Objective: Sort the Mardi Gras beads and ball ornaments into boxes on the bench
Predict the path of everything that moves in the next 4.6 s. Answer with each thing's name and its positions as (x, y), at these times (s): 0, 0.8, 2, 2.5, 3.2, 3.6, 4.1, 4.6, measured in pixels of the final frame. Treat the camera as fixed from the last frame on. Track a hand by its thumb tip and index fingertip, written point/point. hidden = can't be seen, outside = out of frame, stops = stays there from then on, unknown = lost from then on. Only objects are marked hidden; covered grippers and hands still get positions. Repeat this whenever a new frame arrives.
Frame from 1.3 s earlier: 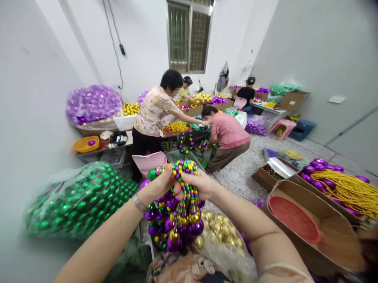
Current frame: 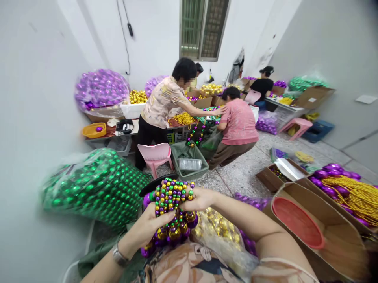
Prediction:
bunch of purple, green and gold bead necklaces: (170, 212) (171, 212) (160, 211) (162, 207) (159, 210) (155, 204) (149, 200) (151, 200)
left hand: (176, 212)/(181, 202) (170, 224)/(172, 229) (163, 221)/(169, 217) (169, 217)/(172, 214) (149, 222)/(157, 210) (135, 207)/(145, 189) (141, 198)/(142, 179) (137, 201)/(139, 184)
right hand: (178, 213)/(179, 216) (176, 215)/(179, 216) (162, 214)/(159, 207) (158, 215)/(157, 209) (151, 212)/(160, 209) (175, 202)/(174, 204) (161, 210)/(159, 207) (158, 221)/(148, 213)

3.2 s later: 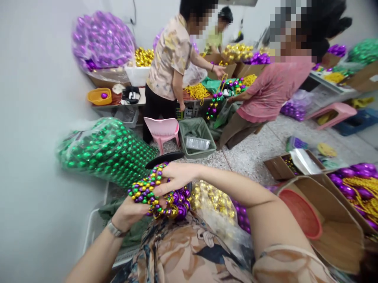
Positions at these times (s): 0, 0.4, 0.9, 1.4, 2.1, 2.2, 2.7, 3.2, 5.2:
bunch of purple, green and gold bead necklaces: (161, 195) (157, 187) (151, 182) (153, 181) (143, 183) (144, 182) (144, 186) (142, 185) (128, 239)
left hand: (149, 207)/(158, 195) (133, 190)/(146, 171) (141, 180)/(144, 159) (138, 181)/(142, 162) (120, 180)/(127, 160) (118, 180)/(126, 159) (106, 176)/(118, 157) (103, 178)/(111, 158) (134, 270)/(149, 235)
right hand: (151, 198)/(162, 193) (179, 186)/(178, 187) (163, 193)/(161, 190) (159, 205)/(149, 195) (176, 183)/(171, 171) (176, 182)/(172, 171) (164, 184)/(160, 165) (160, 185)/(156, 168) (106, 260)/(99, 242)

